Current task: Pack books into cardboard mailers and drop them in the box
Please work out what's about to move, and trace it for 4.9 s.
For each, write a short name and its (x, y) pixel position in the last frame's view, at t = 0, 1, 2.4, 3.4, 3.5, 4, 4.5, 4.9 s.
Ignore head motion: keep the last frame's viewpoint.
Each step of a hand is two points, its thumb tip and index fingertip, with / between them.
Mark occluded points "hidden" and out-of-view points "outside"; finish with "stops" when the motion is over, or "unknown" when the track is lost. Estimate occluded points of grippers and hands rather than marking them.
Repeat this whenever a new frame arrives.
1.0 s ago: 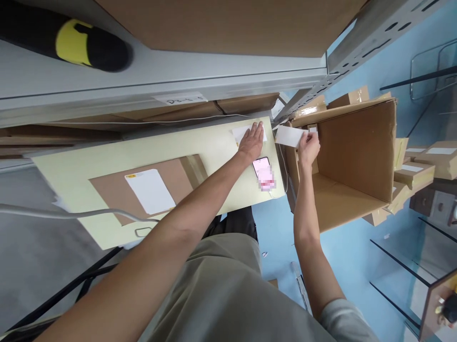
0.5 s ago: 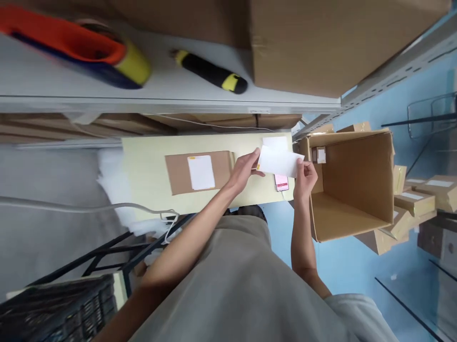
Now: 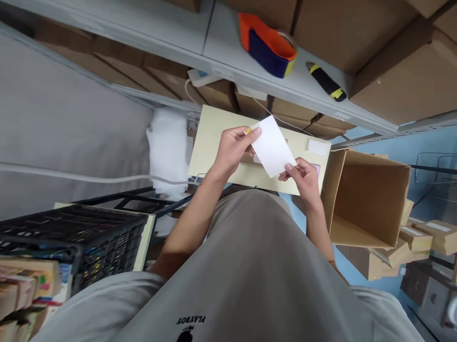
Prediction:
white shipping label: (272, 146) (209, 138) (245, 134) (209, 149) (217, 156) (233, 157) (246, 158) (237, 161)
left hand: (260, 128)/(255, 142) (205, 159)/(218, 163) (242, 166)/(236, 167) (207, 174)/(206, 171) (208, 171)/(208, 170) (226, 181)/(225, 168) (233, 167)/(234, 161) (231, 180)/(237, 175)
right hand: (285, 164)/(287, 172) (228, 175)/(228, 157) (247, 159)/(249, 147) (207, 169)/(222, 161) (206, 170)/(224, 154) (216, 173)/(225, 172) (240, 177)/(246, 165) (242, 183)/(240, 171)

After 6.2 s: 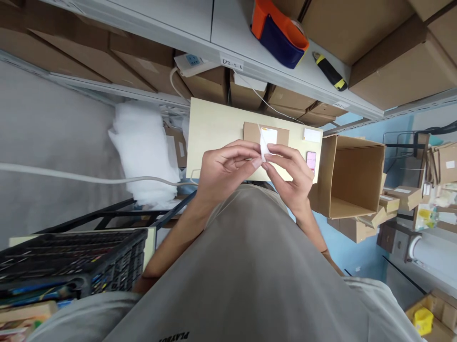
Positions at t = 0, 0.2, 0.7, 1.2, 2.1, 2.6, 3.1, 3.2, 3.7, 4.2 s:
white shipping label: (263, 143) (251, 141) (217, 143) (200, 148) (220, 142) (257, 147) (263, 158) (266, 164) (279, 155) (276, 155)
label backing paper: hidden hidden hidden (188, 147) (106, 106) hidden hidden hidden hidden hidden
left hand: (269, 160)/(261, 161) (254, 160)/(247, 161) (212, 159)/(212, 162) (190, 154)/(185, 157) (107, 113)/(105, 109) (186, 101)/(186, 102) (246, 135)/(250, 146) (261, 142)/(258, 149) (271, 147)/(270, 153) (266, 157)/(261, 160)
right hand: (262, 166)/(259, 156) (251, 164)/(245, 156) (220, 166)/(214, 156) (207, 148)/(212, 153) (228, 143)/(238, 150) (266, 150)/(266, 155) (263, 173)/(258, 172) (266, 176)/(260, 175) (274, 172)/(270, 173) (291, 159)/(290, 160)

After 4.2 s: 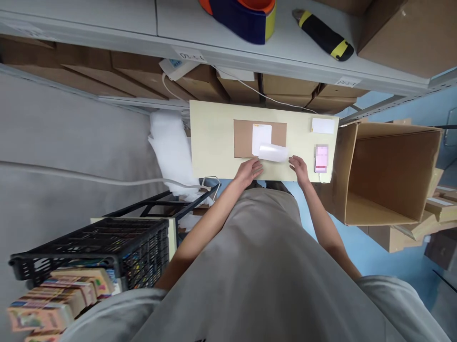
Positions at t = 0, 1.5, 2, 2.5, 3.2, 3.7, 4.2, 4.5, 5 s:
white shipping label: (273, 153) (256, 149) (247, 152) (262, 140) (262, 141) (263, 141) (263, 140) (263, 140) (262, 136)
left hand: (260, 156)/(256, 159) (246, 150)/(242, 154) (247, 150)/(244, 152) (252, 141)/(252, 143) (252, 140)/(253, 143) (252, 140)/(253, 143) (260, 149)/(254, 142) (257, 137)/(253, 140) (265, 147)/(266, 131)
right hand: (291, 157)/(292, 158) (266, 152)/(268, 154) (259, 168)/(257, 171) (272, 143)/(272, 145) (273, 143)/(271, 145) (272, 143)/(272, 146) (266, 148)/(271, 145) (267, 135)/(273, 143) (262, 145)/(261, 130)

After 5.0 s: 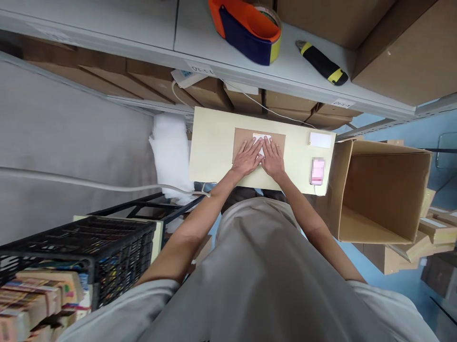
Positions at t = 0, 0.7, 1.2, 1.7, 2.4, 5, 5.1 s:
white shipping label: (261, 145) (261, 150) (260, 149) (260, 151) (351, 185) hidden hidden
sealed cardboard mailer: (259, 148) (259, 148) (259, 148) (257, 151) (335, 192) (357, 181) (357, 181)
left hand: (263, 156)/(265, 142) (259, 157)/(262, 142) (259, 162)/(260, 146) (232, 158)/(231, 153) (324, 198)/(325, 169) (366, 182)/(371, 179) (348, 186)/(354, 182)
right hand: (260, 155)/(260, 140) (263, 153)/(267, 140) (263, 153)/(270, 141) (274, 166)/(283, 164) (339, 217)/(345, 209) unknown

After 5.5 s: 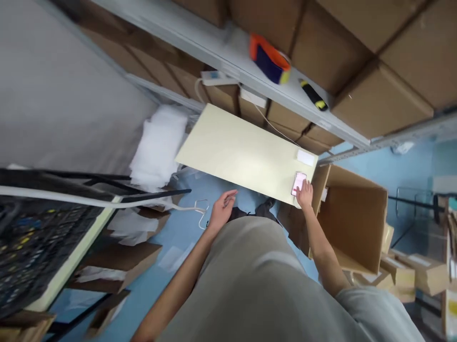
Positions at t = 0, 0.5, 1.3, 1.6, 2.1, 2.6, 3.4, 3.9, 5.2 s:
pink picture book: hidden outside outside outside outside (94, 174) (220, 135) (187, 122) (187, 145)
left hand: (236, 196)/(237, 192) (54, 219)/(59, 208) outside outside outside (96, 171)/(126, 169) (214, 138)/(222, 138) (194, 148)/(209, 142) (187, 146)/(200, 146)
right hand: (299, 187)/(304, 181) (187, 166)/(203, 144) outside outside outside (138, 184)/(164, 174) (236, 149)/(241, 149) (202, 139)/(214, 138) (208, 153)/(214, 152)

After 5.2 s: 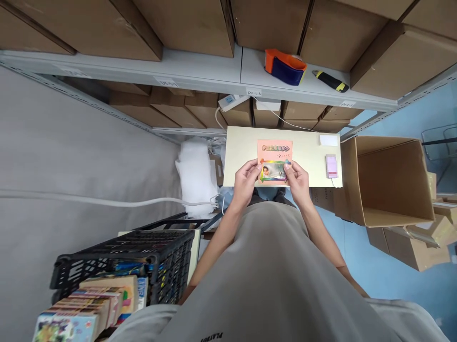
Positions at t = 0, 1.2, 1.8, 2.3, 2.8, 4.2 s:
pink picture book: (274, 162) (277, 143) (277, 142) (275, 142) (280, 140) (270, 154)
left hand: (262, 164)/(263, 161) (271, 145)/(272, 147) (266, 143)/(265, 142) (266, 142)/(264, 144) (272, 145)/(269, 141) (275, 153)/(278, 158)
right hand: (284, 163)/(278, 161) (291, 145)/(290, 140) (287, 143)/(280, 142) (290, 140)/(286, 135) (286, 142)/(280, 142) (282, 143)/(279, 145)

